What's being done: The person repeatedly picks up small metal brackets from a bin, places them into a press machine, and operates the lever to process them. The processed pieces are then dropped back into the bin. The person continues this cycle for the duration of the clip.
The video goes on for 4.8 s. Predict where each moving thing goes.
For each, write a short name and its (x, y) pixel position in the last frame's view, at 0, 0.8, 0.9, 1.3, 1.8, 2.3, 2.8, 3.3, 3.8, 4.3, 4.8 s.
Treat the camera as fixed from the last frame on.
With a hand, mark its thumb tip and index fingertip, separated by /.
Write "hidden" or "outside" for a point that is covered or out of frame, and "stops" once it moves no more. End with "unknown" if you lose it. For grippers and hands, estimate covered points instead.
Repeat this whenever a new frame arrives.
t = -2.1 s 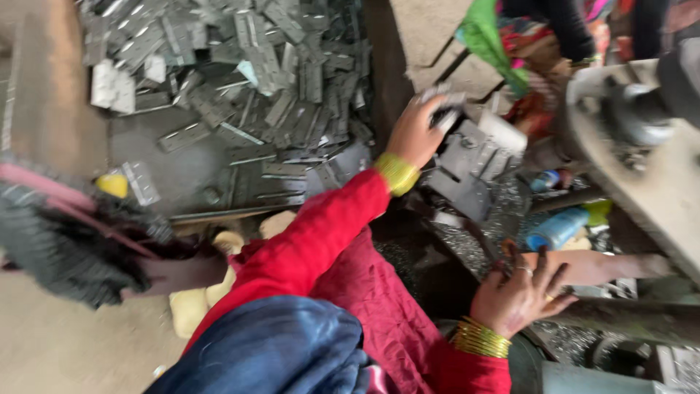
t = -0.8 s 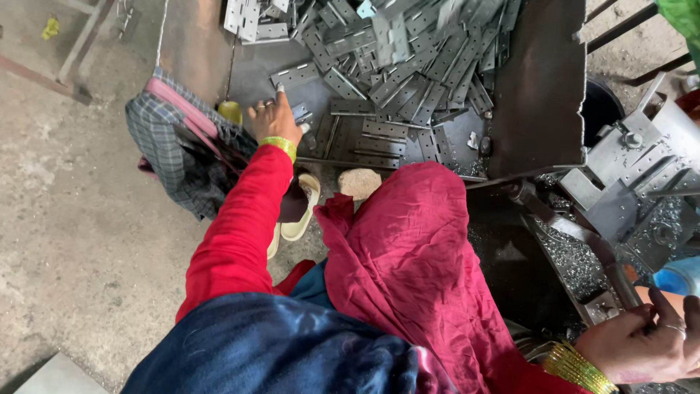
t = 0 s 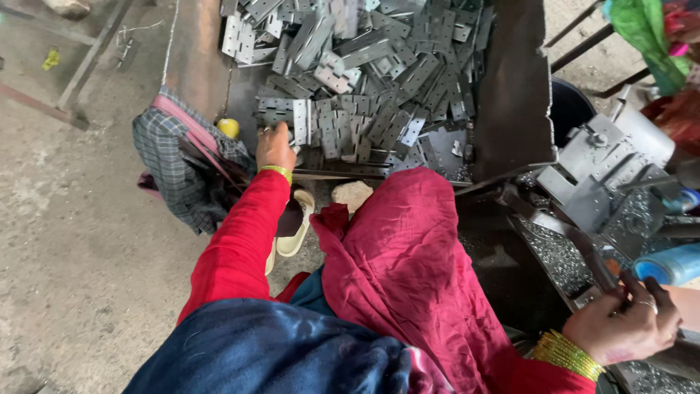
steel hinge with holes: hidden hidden hidden hidden hidden hidden hidden hidden hidden (357, 98) (356, 81)
left hand: (296, 146)/(283, 125) (535, 74)/(546, 44) (490, 98)/(499, 69) (375, 166)/(367, 132) (377, 162)/(355, 115) (372, 160)/(355, 113) (372, 161)/(353, 110) (372, 158)/(352, 111) (359, 137)/(352, 104) (352, 105)/(357, 91) (349, 76)/(343, 67)
right hand: (617, 309)/(624, 285) (617, 301)/(622, 285) (617, 307)/(624, 288) (635, 315)/(640, 287) (625, 319)/(628, 290) (621, 317)/(625, 293) (618, 318)/(625, 290) (626, 300)/(616, 281) (625, 298)/(608, 286) (609, 304)/(604, 285) (608, 309)/(605, 288)

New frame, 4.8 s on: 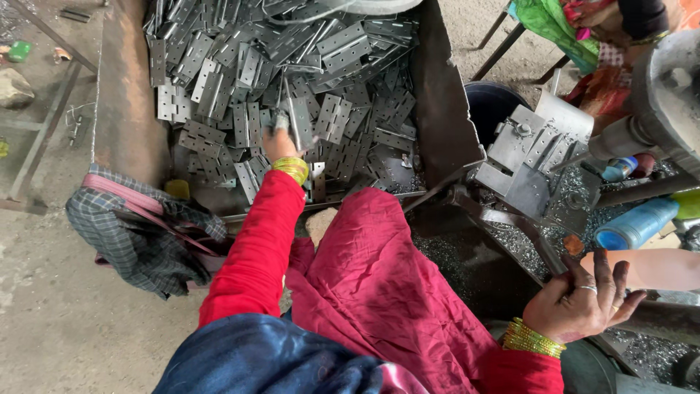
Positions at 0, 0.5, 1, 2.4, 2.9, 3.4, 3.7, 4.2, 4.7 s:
bent metal press lever: (523, 223) (525, 223) (525, 226) (535, 228) (535, 228) (535, 228) (535, 228) (524, 243) (504, 252)
steel hinge with holes: hidden hidden (405, 144) (449, 236) (452, 244) (449, 252) (467, 244) (527, 189) (534, 179)
left hand: (287, 115)/(281, 108) (389, 151)/(397, 144) (403, 157)/(409, 154) (434, 213)/(449, 199) (431, 219)/(450, 207) (445, 260)/(466, 214) (450, 241)/(459, 231) (521, 218)/(523, 190) (516, 202)/(499, 203)
right hand: (571, 285)/(562, 265) (568, 283)/(564, 262) (565, 284)/(560, 264) (472, 255)/(463, 269) (471, 267)/(465, 260) (441, 268)/(438, 262) (482, 254)/(475, 250) (537, 275)/(537, 270) (510, 288)/(516, 287)

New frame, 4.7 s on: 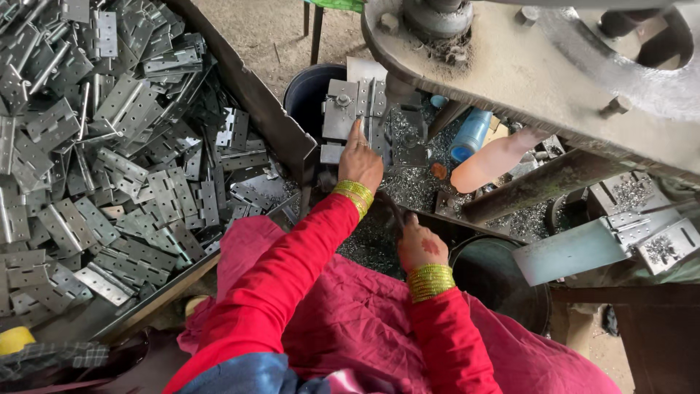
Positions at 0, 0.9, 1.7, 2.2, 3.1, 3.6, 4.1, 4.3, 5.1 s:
bent metal press lever: (389, 205) (391, 208) (390, 208) (390, 203) (385, 192) (388, 209) (391, 207) (385, 214) (383, 217)
steel hinge with holes: (372, 136) (371, 125) (369, 108) (370, 70) (370, 70) (370, 70) (370, 70) hidden hidden
steel hinge with holes: (372, 98) (372, 86) (370, 76) hidden hidden hidden hidden hidden hidden
steel hinge with holes: hidden hidden hidden hidden (368, 142) (367, 130) (364, 121) (357, 122) (364, 101)
left hand: (374, 160)/(363, 167) (368, 154)/(363, 149) (367, 138)/(365, 122) (375, 147)/(363, 134) (373, 165)/(364, 161) (376, 156)/(367, 148) (372, 150)/(367, 148) (368, 146)/(364, 137) (373, 121)/(367, 116)
right hand: (408, 232)/(412, 228) (395, 241)/(408, 242) (397, 241)/(409, 243) (400, 223)/(421, 215) (395, 204)/(411, 197) (396, 241)/(405, 235) (393, 239)/(405, 236) (389, 246)/(401, 243) (390, 252)/(402, 245)

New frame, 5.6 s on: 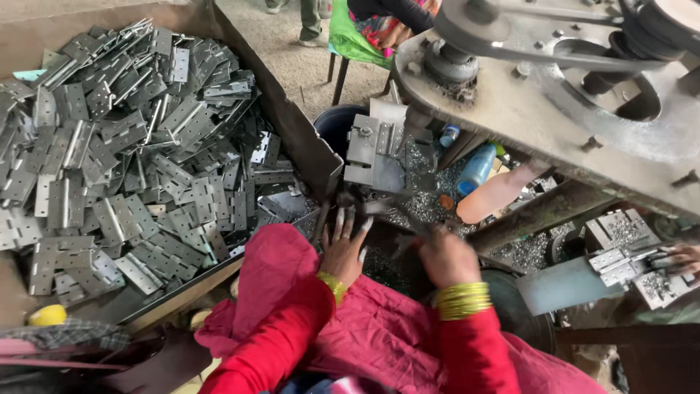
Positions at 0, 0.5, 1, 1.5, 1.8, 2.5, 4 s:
bent metal press lever: (400, 208) (398, 200) (398, 200) (398, 200) (398, 200) (398, 200) (401, 227)
steel hinge with holes: hidden hidden hidden hidden hidden (205, 187) (387, 165)
left hand: (367, 246)/(364, 222) (352, 268)/(349, 272) (348, 268)/(348, 270) (336, 243)/(341, 231) (235, 208)/(213, 191) (231, 204)/(201, 190) (393, 185)/(385, 184)
right hand: (427, 245)/(435, 233) (440, 243)/(441, 219) (439, 255)/(442, 230) (428, 278)/(431, 251) (413, 266)/(417, 239) (430, 250)/(436, 216) (416, 264)/(422, 257)

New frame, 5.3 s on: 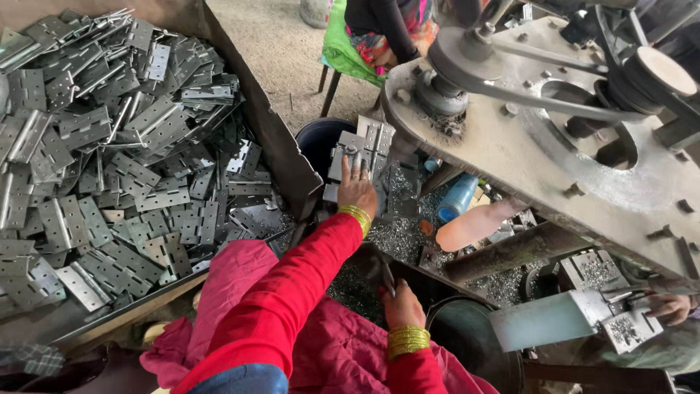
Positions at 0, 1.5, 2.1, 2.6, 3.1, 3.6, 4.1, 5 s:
bent metal press lever: (381, 257) (376, 258) (376, 258) (377, 243) (376, 249) (378, 244) (379, 257) (385, 253)
steel hinge with holes: hidden hidden (369, 185) (367, 188) (369, 177) (369, 177) (370, 166) hidden
left hand: (366, 187)/(364, 170) (383, 200)/(375, 198) (370, 204)/(359, 208) (366, 207)/(356, 205) (373, 197)/(362, 197) (367, 198)/(359, 197) (370, 187)/(364, 180) (356, 213)/(359, 192)
right hand: (381, 299)/(391, 293) (376, 288)/(398, 273) (377, 289)/(393, 275) (383, 280)/(396, 278) (384, 281)/(397, 281) (386, 280)/(397, 278) (383, 287)/(395, 287) (391, 285)/(407, 283)

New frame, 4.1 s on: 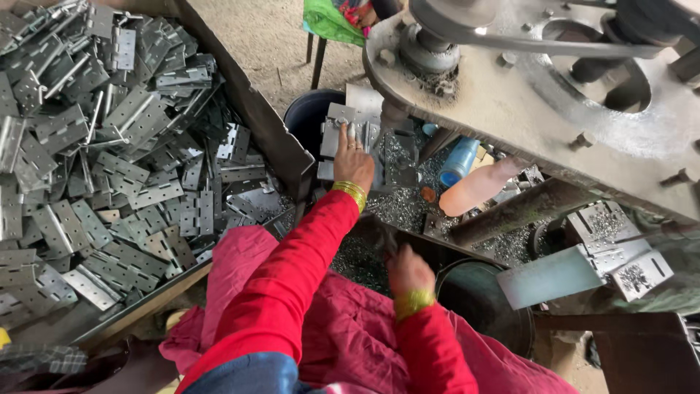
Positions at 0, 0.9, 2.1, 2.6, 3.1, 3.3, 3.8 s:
bent metal press lever: (383, 228) (389, 224) (375, 206) (379, 216) (380, 212) (381, 224) (384, 233)
steel hinge with holes: (364, 136) hidden (367, 128) (367, 128) (367, 128) (369, 123) (368, 109)
steel hinge with holes: hidden hidden (194, 164) (375, 165) (366, 168) (367, 159) (363, 142)
left hand: (366, 158)/(359, 151) (354, 186)/(355, 164) (217, 184)/(216, 180) (369, 167)/(370, 163) (373, 193)/(362, 189) (371, 178)/(364, 180) (367, 168)/(359, 159)
right hand: (389, 257)/(402, 256) (397, 254)/(413, 251) (391, 219)/(404, 219) (389, 239)/(402, 229) (385, 241)/(396, 222) (383, 253)/(396, 238) (386, 259)/(398, 255)

